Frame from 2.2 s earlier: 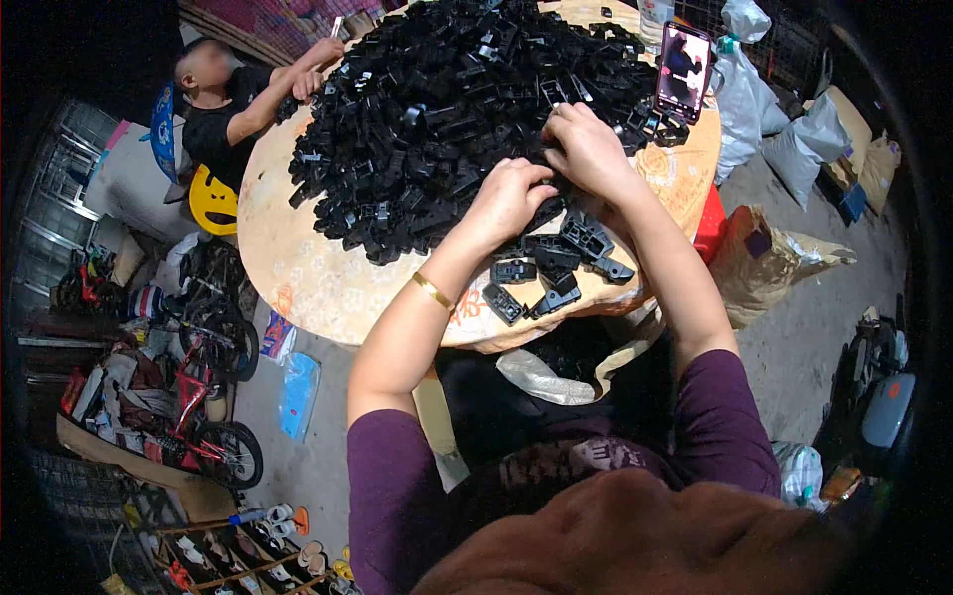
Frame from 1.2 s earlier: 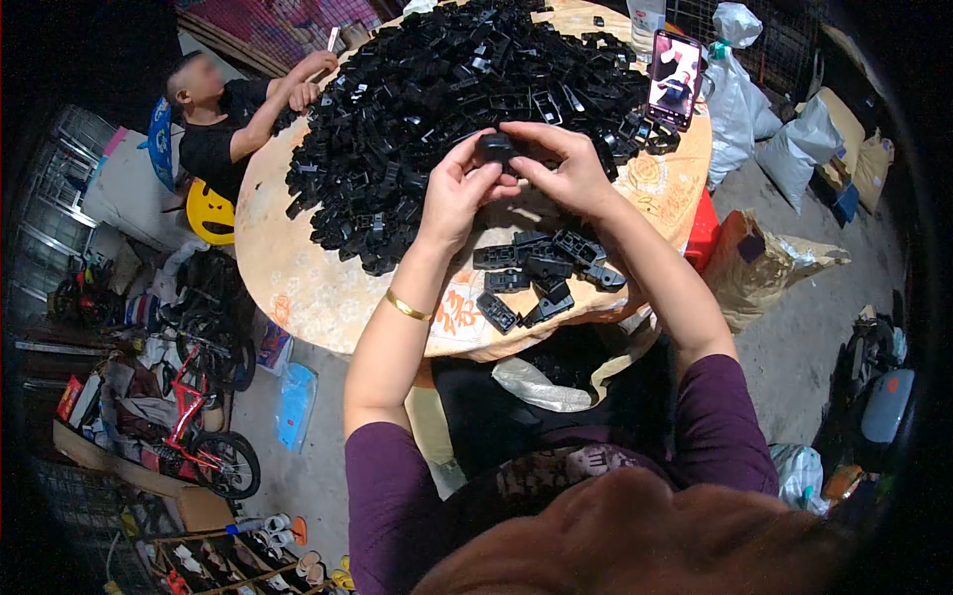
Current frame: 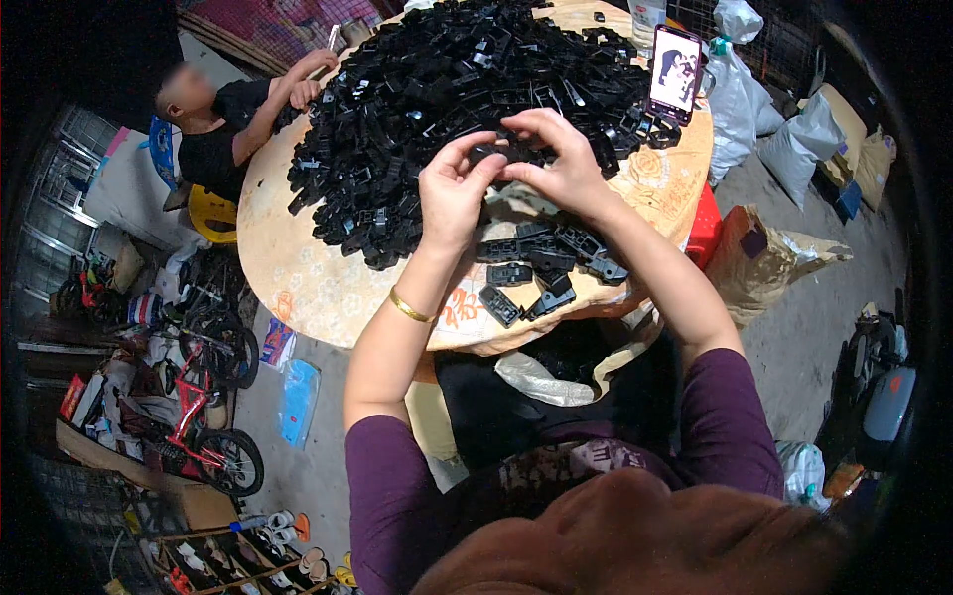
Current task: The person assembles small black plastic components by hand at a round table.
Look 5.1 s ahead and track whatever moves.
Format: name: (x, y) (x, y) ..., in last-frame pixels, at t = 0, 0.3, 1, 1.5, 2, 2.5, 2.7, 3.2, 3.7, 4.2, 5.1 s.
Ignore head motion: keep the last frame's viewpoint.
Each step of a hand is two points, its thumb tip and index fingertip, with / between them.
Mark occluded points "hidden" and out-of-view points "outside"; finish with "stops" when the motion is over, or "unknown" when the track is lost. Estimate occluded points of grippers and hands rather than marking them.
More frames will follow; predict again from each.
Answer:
black plastic buckle: (503, 146) (522, 200) (511, 227) (511, 227) (511, 227) (511, 227) (511, 227) hidden hidden hidden hidden
black plastic buckle: hidden hidden (560, 178) (501, 144) (507, 153) (503, 150) (501, 151) (553, 229) stops
black plastic buckle: hidden hidden hidden hidden hidden hidden hidden hidden (538, 179) (506, 142) (492, 158)
left hand: (501, 159)/(489, 131) (543, 214)/(539, 183) (532, 187)/(524, 178) (494, 154)/(489, 145) (506, 170)/(498, 151) (506, 162)/(495, 139) (500, 165)/(497, 147) (549, 198)/(556, 181) (539, 186)/(539, 168) (507, 160)/(490, 130) (500, 173)/(485, 136)
right hand: (506, 165)/(505, 127) (578, 132)/(598, 110) (564, 195)/(570, 173) (515, 150)/(499, 119) (520, 128)/(505, 130) (505, 159)/(503, 143) (510, 154)/(511, 152) (564, 138)/(563, 111) (556, 117)/(561, 111) (524, 141)/(523, 109) (509, 169)/(493, 139)

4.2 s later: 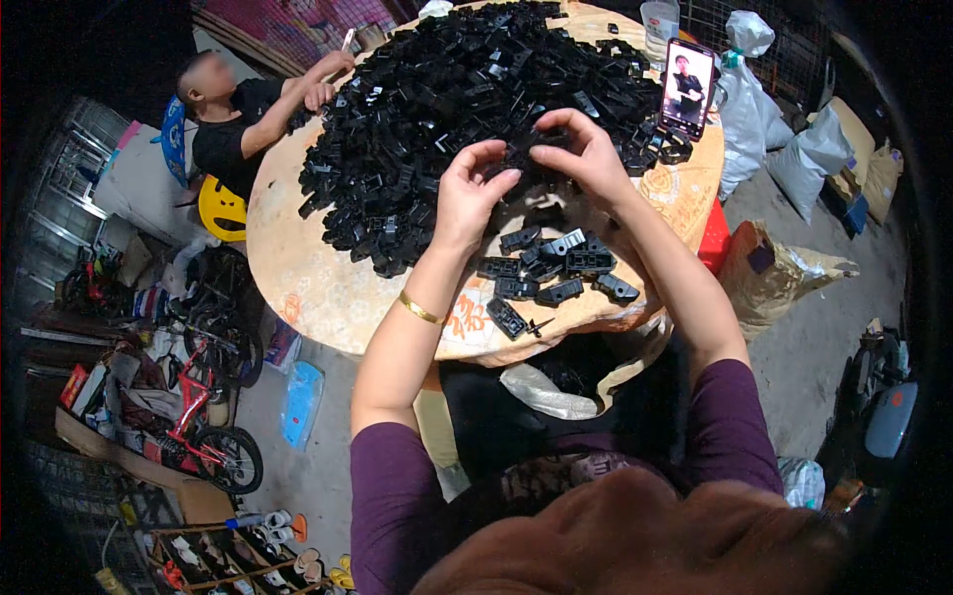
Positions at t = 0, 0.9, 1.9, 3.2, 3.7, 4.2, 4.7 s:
black plastic buckle: (517, 153) (501, 170) (508, 172) (507, 166) (501, 160) (504, 169) (539, 231)
left hand: (517, 172)/(501, 141) (510, 184)/(496, 147) (514, 185)/(494, 133) (497, 176)/(492, 157) (502, 175)/(493, 151) (513, 181)/(500, 150) (545, 249)/(557, 218)
right hand: (535, 153)/(534, 121) (519, 181)/(504, 150) (521, 184)/(510, 164) (520, 183)/(520, 170) (520, 177)/(524, 167) (509, 189)/(518, 145) (541, 177)/(534, 166)

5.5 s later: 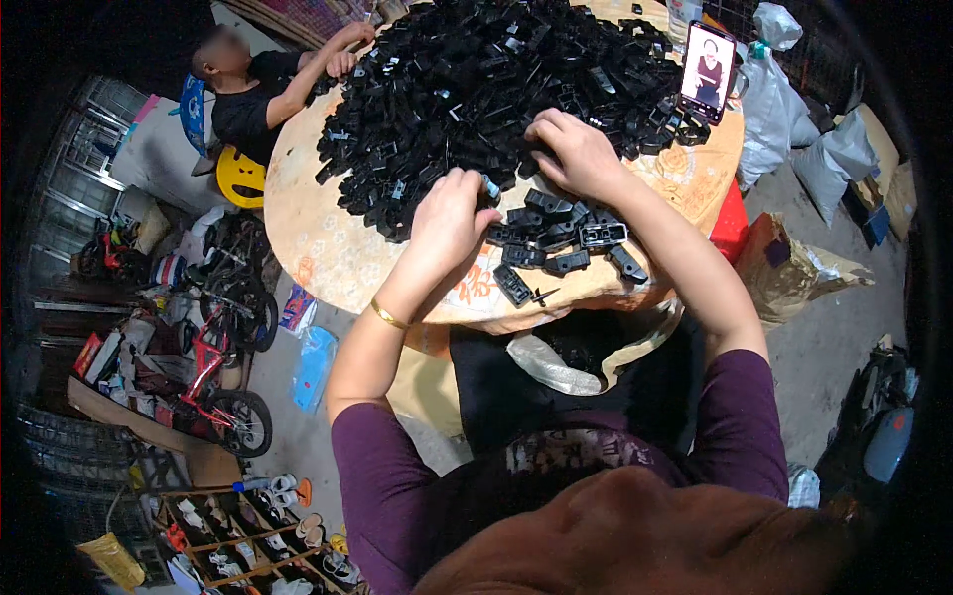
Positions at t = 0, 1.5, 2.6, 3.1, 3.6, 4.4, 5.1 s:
black plastic buckle: (523, 256) (523, 256) (523, 256) (523, 256) (516, 255) (503, 262) hidden
black plastic buckle: (488, 190) (520, 125) (500, 185) hidden hidden hidden hidden
left hand: (487, 211)/(482, 189) (524, 142)/(520, 120) (513, 202)/(512, 175) (639, 372)/(628, 344) (626, 431)/(635, 422) (538, 337)/(537, 313) (514, 364)/(506, 360)
right hand: (538, 157)/(534, 139) (541, 139)/(534, 115) (574, 169)/(562, 143) (595, 228)/(587, 176) (571, 296)/(556, 263) (521, 290)/(517, 237) (571, 336)/(560, 300)

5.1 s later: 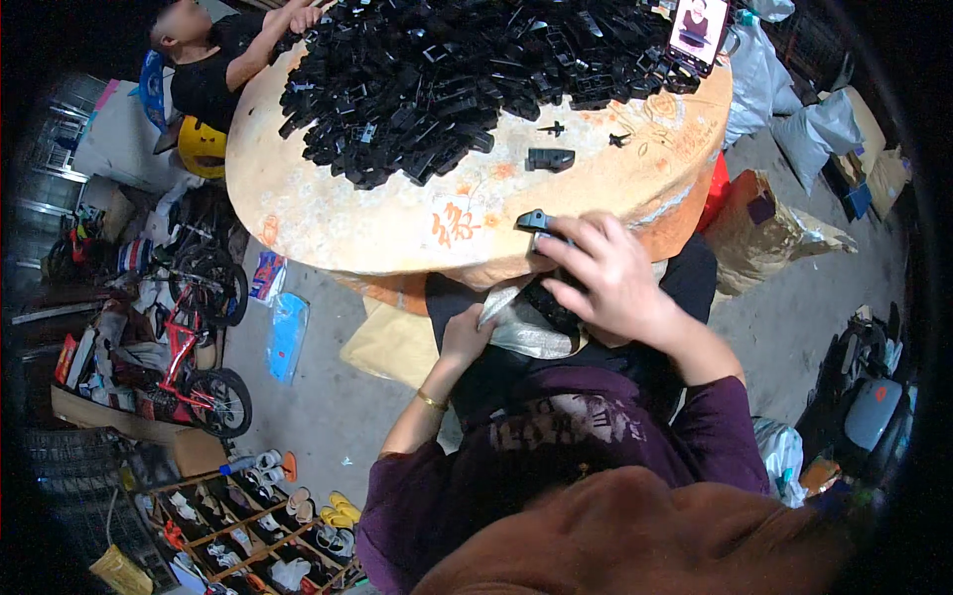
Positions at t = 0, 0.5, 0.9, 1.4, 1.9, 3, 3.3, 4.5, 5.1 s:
white woven sack: (554, 312) (560, 313) (572, 307) stops
black plastic buckle: hidden hidden hidden hidden (479, 64) (472, 61) (465, 59) (547, 186) (547, 186)
left hand: (495, 317)/(487, 313) (507, 326)/(488, 314) (433, 231)/(421, 204) (496, 144)/(486, 130) (471, 79)/(468, 55) (472, 82)/(476, 65) (463, 74)/(466, 62) (548, 137)/(538, 108) (499, 88)/(499, 71)
right hand: (563, 282)/(551, 243) (572, 278)/(577, 264) (553, 257)/(539, 240) (564, 204)/(557, 194) (508, 72)/(495, 59) (492, 74)/(481, 42) (487, 76)/(478, 45) (533, 61)/(525, 34) (533, 13)/outside

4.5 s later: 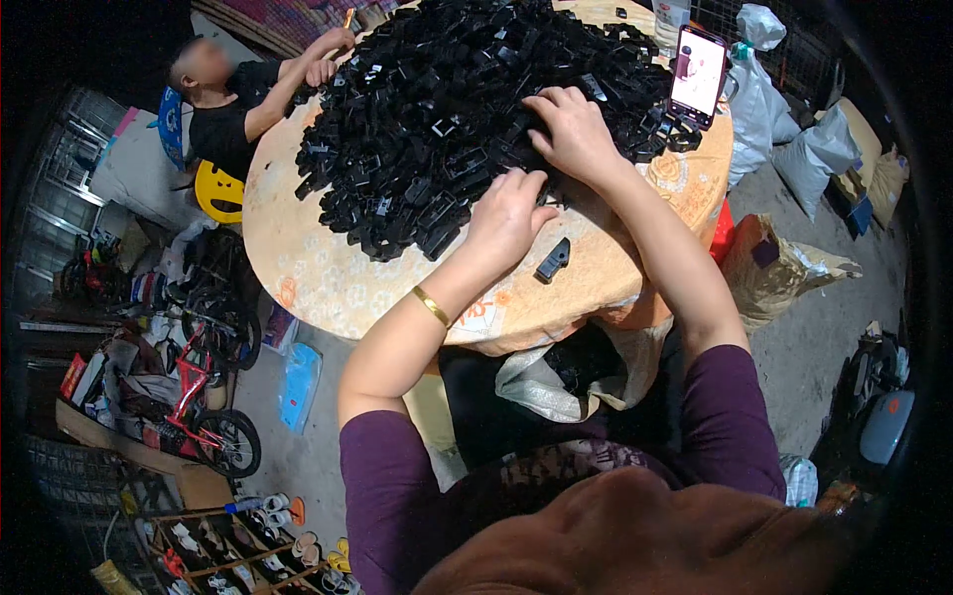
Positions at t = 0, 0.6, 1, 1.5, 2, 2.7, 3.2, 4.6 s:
black plastic buckle: hidden (498, 153) (465, 139) (488, 145) (487, 137) (484, 142) (537, 254) (537, 254)
black plastic buckle: hidden hidden hidden hidden hidden hidden (472, 164) (478, 142)
left hand: (554, 207)/(544, 178) (506, 161)/(506, 141) (453, 137)/(458, 120) (470, 147)/(475, 127) (481, 154)/(471, 133) (479, 159)/(471, 131) (463, 174)/(451, 147) (476, 155)/(474, 126)
right hand: (538, 128)/(530, 100) (537, 80)/(537, 61) (504, 143)/(494, 113) (507, 153)/(486, 130) (497, 150)/(489, 120) (490, 154)/(486, 119) (497, 175)/(489, 150) (497, 150)/(497, 128)

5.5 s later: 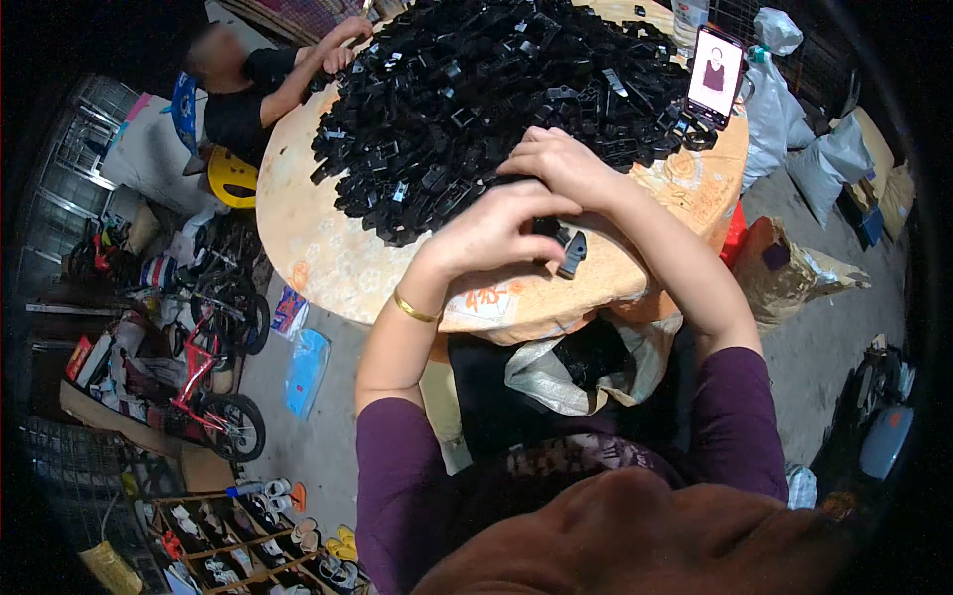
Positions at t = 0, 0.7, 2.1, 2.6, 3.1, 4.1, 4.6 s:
black plastic buckle: hidden (513, 110) (520, 189) (566, 215) stops
black plastic buckle: hidden hidden hidden hidden (519, 149) (499, 128) (537, 205)
left hand: (556, 243)/(569, 207) (516, 164)/(510, 149) (529, 207)/(524, 172) (471, 227)/(456, 204) (524, 174)/(509, 160) (506, 145)/(495, 121) (489, 139)/(493, 123)
right hand: (527, 187)/(510, 168) (528, 130)/(523, 100) (568, 82)/(568, 78) (542, 158)/(549, 140) (526, 133)/(540, 122) (517, 144)/(519, 129) (543, 102)/(540, 91)

